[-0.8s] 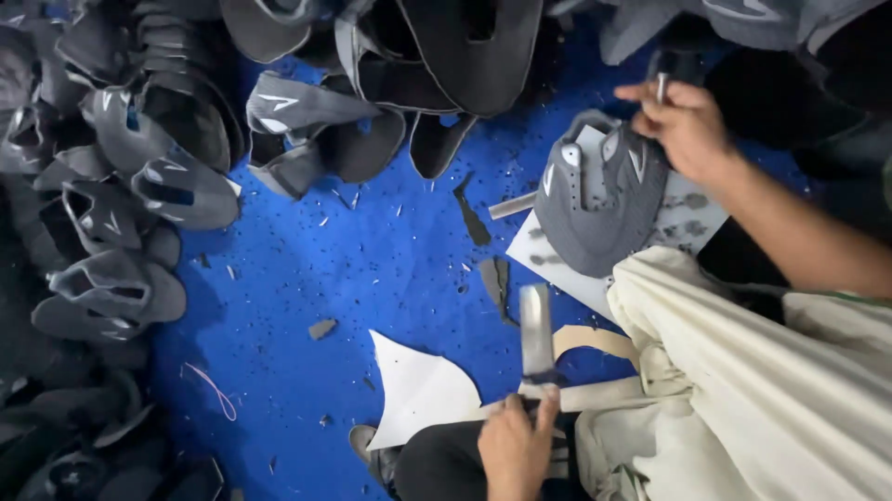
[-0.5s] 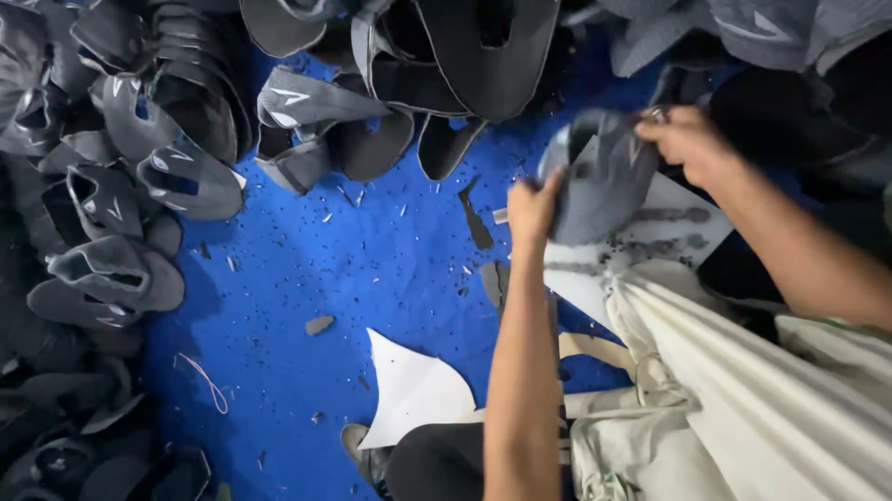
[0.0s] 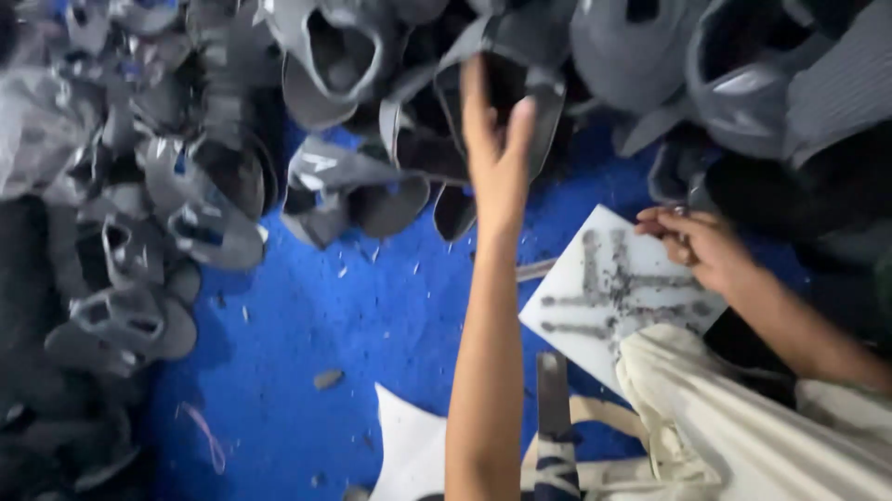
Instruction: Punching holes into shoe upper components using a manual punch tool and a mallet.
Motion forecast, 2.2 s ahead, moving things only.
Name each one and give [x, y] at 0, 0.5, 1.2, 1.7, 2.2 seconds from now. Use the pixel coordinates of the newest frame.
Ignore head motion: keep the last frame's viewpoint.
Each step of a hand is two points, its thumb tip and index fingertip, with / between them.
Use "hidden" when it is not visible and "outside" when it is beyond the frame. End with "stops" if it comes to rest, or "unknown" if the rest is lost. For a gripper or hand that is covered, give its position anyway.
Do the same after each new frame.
small metal punch tool: [679, 223] [671, 267] [644, 205] [650, 206] hidden
gray shoe upper with black lining: [507, 90] [608, 296] [590, 239] [607, 249] [598, 289]
left hand: [508, 108]/[467, 69] [593, 366]/[606, 357] [551, 267]/[572, 230] [557, 273]/[581, 234] [589, 318]/[610, 289]
right hand: [664, 211]/[646, 213] [666, 257]/[635, 246] [654, 200]/[612, 172] [647, 218]/[618, 186] [672, 302]/[623, 264]

